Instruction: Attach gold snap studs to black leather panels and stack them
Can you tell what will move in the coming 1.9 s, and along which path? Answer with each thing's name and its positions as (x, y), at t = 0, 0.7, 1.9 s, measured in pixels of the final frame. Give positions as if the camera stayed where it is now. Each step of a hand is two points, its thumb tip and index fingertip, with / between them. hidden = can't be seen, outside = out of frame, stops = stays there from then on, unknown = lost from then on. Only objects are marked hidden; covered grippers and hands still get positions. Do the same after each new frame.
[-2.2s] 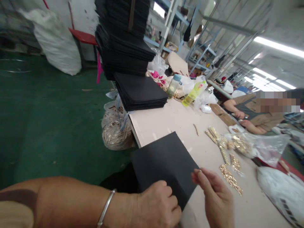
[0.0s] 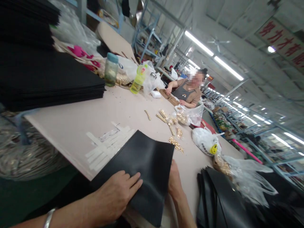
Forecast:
black leather panel: (140, 174) (134, 172) (130, 174)
left hand: (125, 197)/(143, 182) (127, 211)/(139, 180) (133, 211)/(138, 186)
right hand: (164, 162)/(164, 156) (179, 148)/(176, 149) (140, 178)/(136, 180)

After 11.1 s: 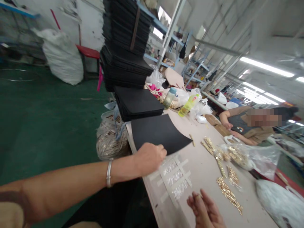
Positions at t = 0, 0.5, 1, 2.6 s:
black leather panel: (157, 134) (171, 188) (167, 198) (186, 207)
handful of gold snap studs: hidden (137, 184) (139, 200) hidden
left hand: (160, 158)/(160, 160) (149, 190)/(146, 189) (156, 213)/(156, 204) (159, 219)/(183, 211)
right hand: (198, 195)/(199, 192) (181, 187)/(182, 185) (171, 192)/(171, 192) unknown

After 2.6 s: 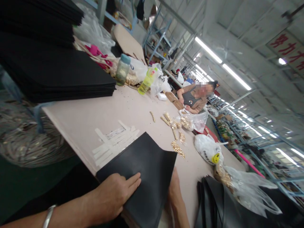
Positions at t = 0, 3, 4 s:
black leather panel: (142, 177) hidden (136, 166)

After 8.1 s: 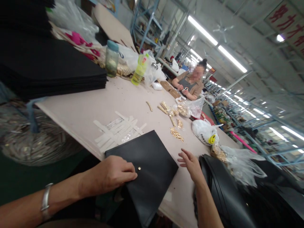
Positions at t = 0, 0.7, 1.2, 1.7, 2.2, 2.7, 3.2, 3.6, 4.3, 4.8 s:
black leather panel: (144, 171) (160, 165) (261, 207) (218, 176) hidden hidden hidden hidden hidden hidden
black leather panel: (52, 61) (52, 61) (52, 61) (52, 61) (52, 61) (52, 61) (52, 61) (13, 41) (120, 117) (125, 152)
handful of gold snap studs: hidden hidden (117, 154) (127, 160) (123, 160) hidden hidden hidden hidden (87, 167)
gold snap stud: (139, 168) (156, 163) hidden hidden hidden hidden hidden hidden hidden hidden
right hand: (180, 153)/(179, 149) (191, 154)/(190, 156) (253, 216)/(267, 226) (184, 178)/(186, 169) (128, 163)/(121, 160) unknown

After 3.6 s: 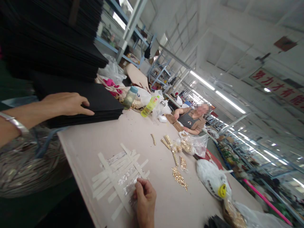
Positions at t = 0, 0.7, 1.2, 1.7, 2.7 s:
black leather panel: (78, 94) (132, 157) (124, 200) (125, 203) (129, 197)
handful of gold snap studs: hidden hidden (76, 219) (82, 215) hidden
gold snap stud: hidden hidden (146, 206) (132, 195) (126, 195)
left hand: (95, 109)/(86, 105) (114, 187)/(119, 186) (100, 217)/(97, 215) (102, 217)/(100, 214) (121, 198)/(107, 212)
right hand: (138, 182)/(135, 183) (183, 187)/(185, 184) (149, 207)/(152, 202) (132, 193)/(135, 191) (126, 194)/(128, 193)

